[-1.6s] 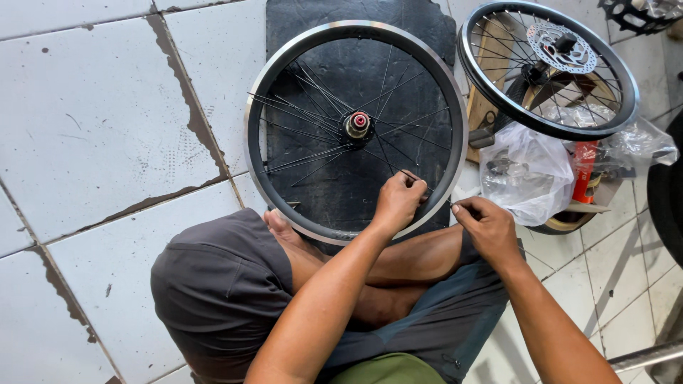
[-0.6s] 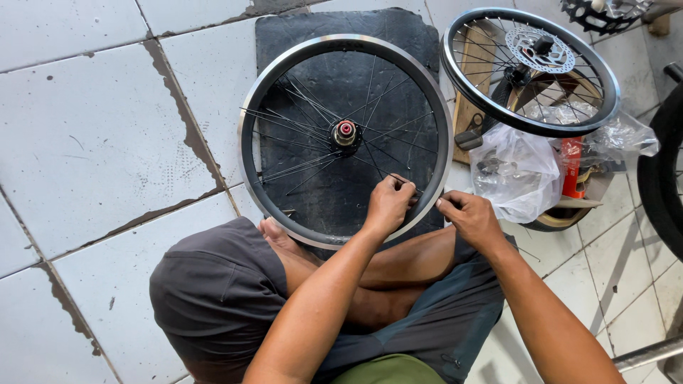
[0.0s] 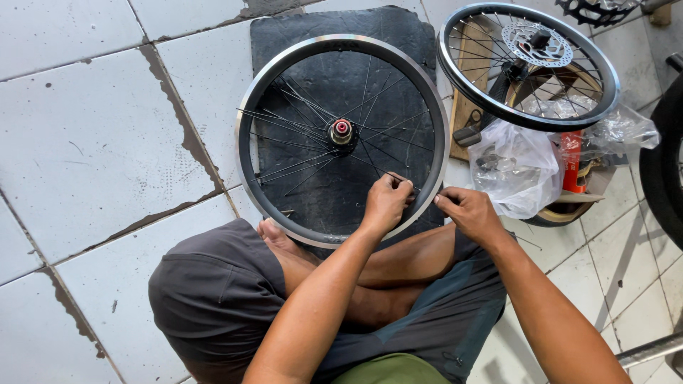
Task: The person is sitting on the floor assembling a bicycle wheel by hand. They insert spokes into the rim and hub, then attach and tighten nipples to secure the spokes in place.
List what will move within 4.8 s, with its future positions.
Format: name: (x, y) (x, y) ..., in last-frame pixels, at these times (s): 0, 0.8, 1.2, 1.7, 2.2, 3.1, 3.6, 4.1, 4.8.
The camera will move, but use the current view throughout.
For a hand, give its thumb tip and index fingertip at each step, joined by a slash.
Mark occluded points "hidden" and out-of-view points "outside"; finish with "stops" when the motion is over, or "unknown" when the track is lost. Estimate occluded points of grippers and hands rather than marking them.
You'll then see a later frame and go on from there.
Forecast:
loose silver spoke: (516, 236) (519, 239) (518, 231) (516, 221) (517, 222) (518, 224) (512, 226) hidden hidden
left hand: (407, 183)/(410, 186) (407, 182)/(403, 182) (411, 183)/(413, 179) (414, 182)/(411, 182) (414, 182)/(414, 181) (411, 183)/(410, 182) (408, 189)/(412, 175) (412, 184)/(413, 180) (374, 181)/(359, 156)
right hand: (438, 193)/(437, 206) (425, 185)/(436, 201) (427, 182)/(436, 197) (428, 180)/(435, 194) (428, 177)/(436, 195) (425, 182)/(434, 196) (428, 182)/(432, 195) (444, 196)/(442, 210) (412, 203)/(418, 209)

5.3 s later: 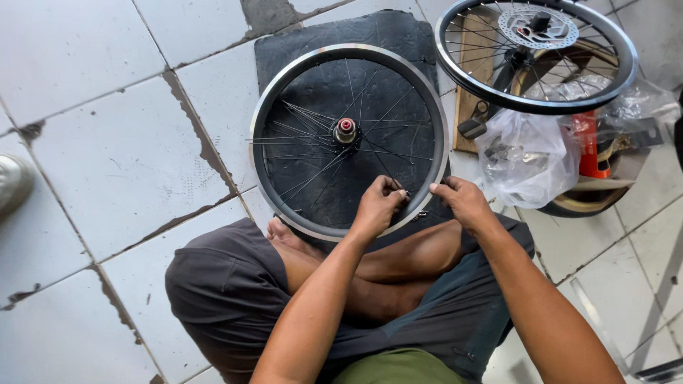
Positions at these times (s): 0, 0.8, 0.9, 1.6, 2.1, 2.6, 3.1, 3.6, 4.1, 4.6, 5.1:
loose silver spoke: hidden hidden hidden (487, 222) (491, 219) hidden hidden hidden (518, 221) (435, 192) (430, 190)
left hand: (404, 192)/(401, 188) (405, 187)/(401, 185) (405, 186)/(400, 186) (409, 183)/(406, 180) (409, 184)/(406, 182) (419, 176)/(421, 182) (420, 180)/(421, 184) stops
right hand: (430, 185)/(439, 195) (441, 191)/(442, 189) (429, 200)/(435, 199) (415, 208)/(420, 203) (417, 205)/(425, 197) (440, 194)/(437, 186) (422, 193)/(424, 186) (438, 190)/(439, 185) (433, 190)/(438, 190) (430, 196)/(436, 189) (431, 195)/(435, 191)

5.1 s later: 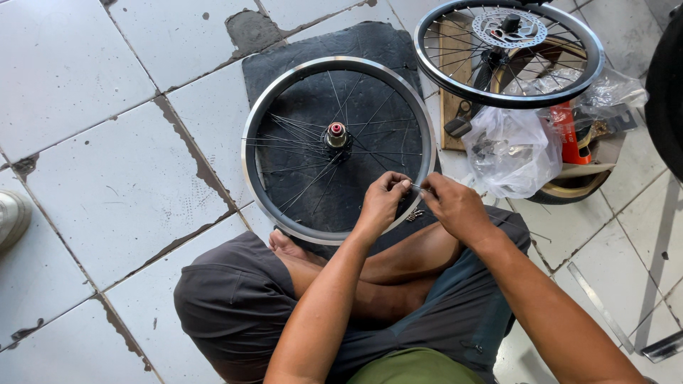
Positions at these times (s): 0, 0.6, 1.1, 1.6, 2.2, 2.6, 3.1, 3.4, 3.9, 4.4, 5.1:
loose silver spoke: (421, 188) (415, 187) (421, 181) (478, 214) (477, 213) (478, 210) (480, 209) (480, 210) (480, 211) (486, 203) hidden
right hand: (422, 193)/(425, 189) (420, 189)/(419, 187) (420, 184)/(418, 179) (412, 183)/(411, 177) (409, 180)/(409, 176) (408, 181)/(409, 177) (415, 182)/(413, 175) (416, 181)/(413, 174) (415, 185)/(413, 176) (418, 194)/(420, 190) (430, 158)/(433, 157)

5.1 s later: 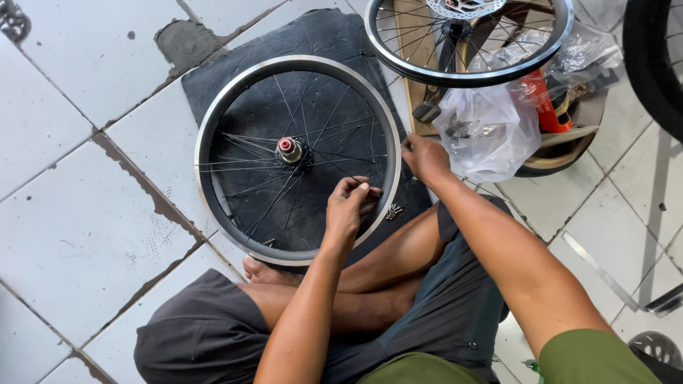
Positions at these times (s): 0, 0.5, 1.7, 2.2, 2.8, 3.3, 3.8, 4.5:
right hand: (401, 149)/(404, 147) (371, 137)/(378, 132) (424, 161)/(428, 155) (371, 186)/(369, 180) (381, 184)/(392, 191) (380, 187)/(395, 186) (382, 185)/(397, 186) (390, 191)/(394, 195)

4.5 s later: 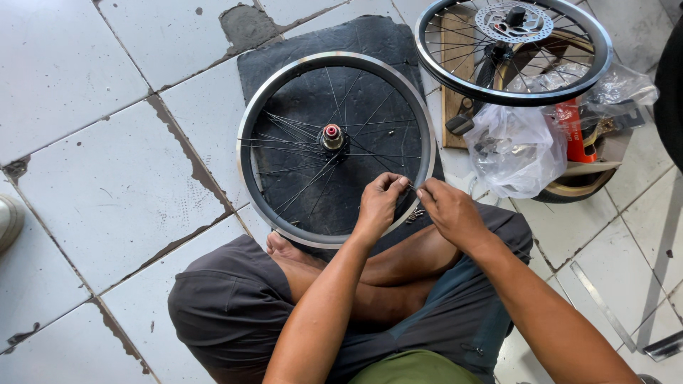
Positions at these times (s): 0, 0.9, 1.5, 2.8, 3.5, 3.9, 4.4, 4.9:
small silver spoke nipple: (413, 188) (411, 187) (425, 201) hidden hidden hidden hidden hidden
left hand: (405, 180)/(408, 181) (405, 179)/(408, 180) (403, 184)/(403, 180) (394, 184)/(398, 180) (393, 183)/(396, 179) (399, 175)/(401, 171) (410, 170)/(408, 170) (416, 172)/(417, 166)
right hand: (421, 192)/(424, 196) (416, 194)/(417, 194) (435, 207)/(434, 206) (428, 204)/(428, 209) (424, 200)/(426, 211) (428, 193)/(431, 197) (423, 164)/(431, 178) (426, 165)/(431, 178)

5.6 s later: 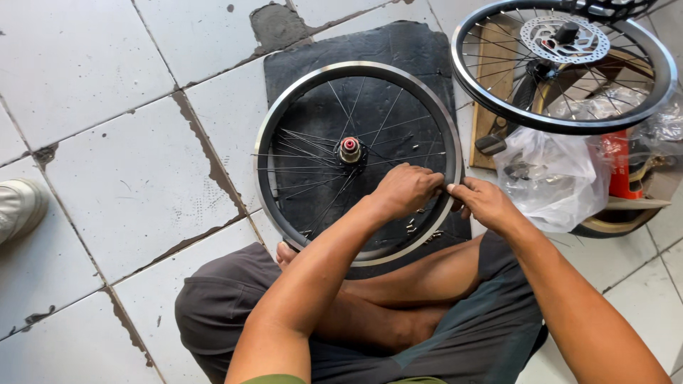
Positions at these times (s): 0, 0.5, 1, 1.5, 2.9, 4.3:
right hand: (450, 188)/(456, 204) (449, 185)/(454, 203) (447, 186)/(453, 203) (454, 196)/(455, 199) (444, 189)/(449, 191) (440, 200)/(454, 187)

